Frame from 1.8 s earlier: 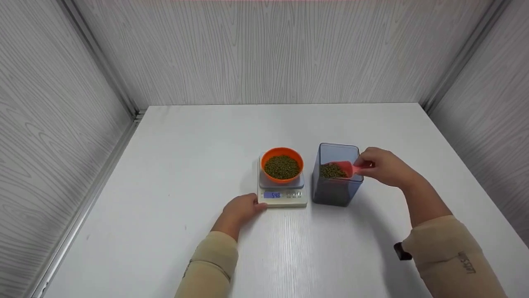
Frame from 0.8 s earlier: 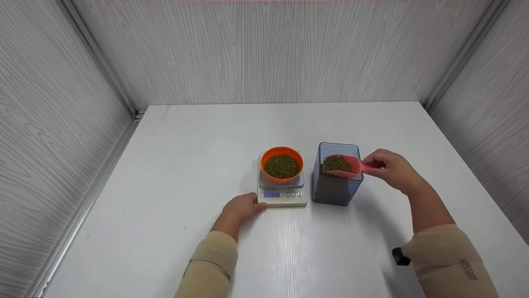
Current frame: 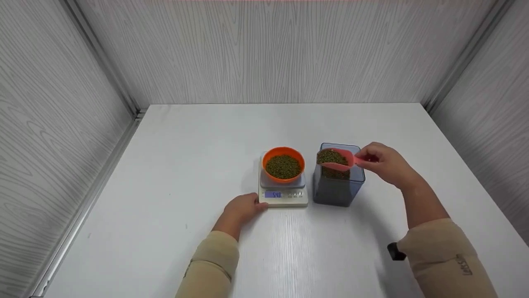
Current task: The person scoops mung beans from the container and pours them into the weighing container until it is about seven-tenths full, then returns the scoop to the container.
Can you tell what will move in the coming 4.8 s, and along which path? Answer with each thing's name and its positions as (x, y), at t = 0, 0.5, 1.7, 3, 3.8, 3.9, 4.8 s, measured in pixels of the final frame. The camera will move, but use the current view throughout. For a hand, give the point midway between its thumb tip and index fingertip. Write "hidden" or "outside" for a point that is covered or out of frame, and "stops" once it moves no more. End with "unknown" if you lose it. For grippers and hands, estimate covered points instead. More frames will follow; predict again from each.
red plastic scoop: (341, 159) (323, 154) (317, 152) (306, 152) (307, 153) (307, 152) (330, 143)
right hand: (351, 158) (333, 152) (326, 149) (314, 149) (316, 149) (316, 149) (343, 138)

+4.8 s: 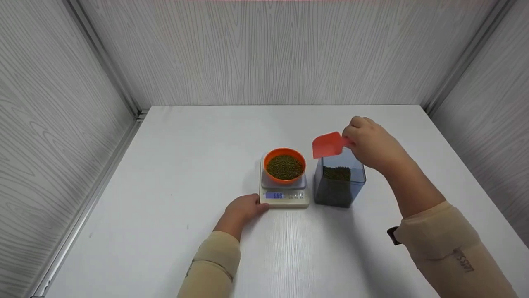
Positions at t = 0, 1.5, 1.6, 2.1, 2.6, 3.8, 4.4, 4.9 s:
red plastic scoop: (331, 144) (332, 180) (332, 181) (332, 180) (332, 180) (345, 172) (349, 170) (352, 166)
right hand: (344, 139) (338, 172) (337, 171) (336, 171) (336, 172) (354, 167) (357, 167) (362, 165)

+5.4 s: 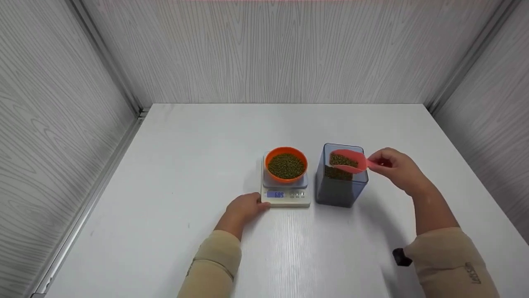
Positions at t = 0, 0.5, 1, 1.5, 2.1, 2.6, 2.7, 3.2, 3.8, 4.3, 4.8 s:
red plastic scoop: (354, 161) (324, 152) (305, 155) (299, 152) (300, 155) (306, 157) (308, 156) (313, 154) (342, 149) (340, 174) (333, 180)
right hand: (364, 160) (336, 151) (313, 152) (307, 148) (309, 151) (314, 152) (316, 152) (323, 149) (356, 143) (348, 165) (340, 171)

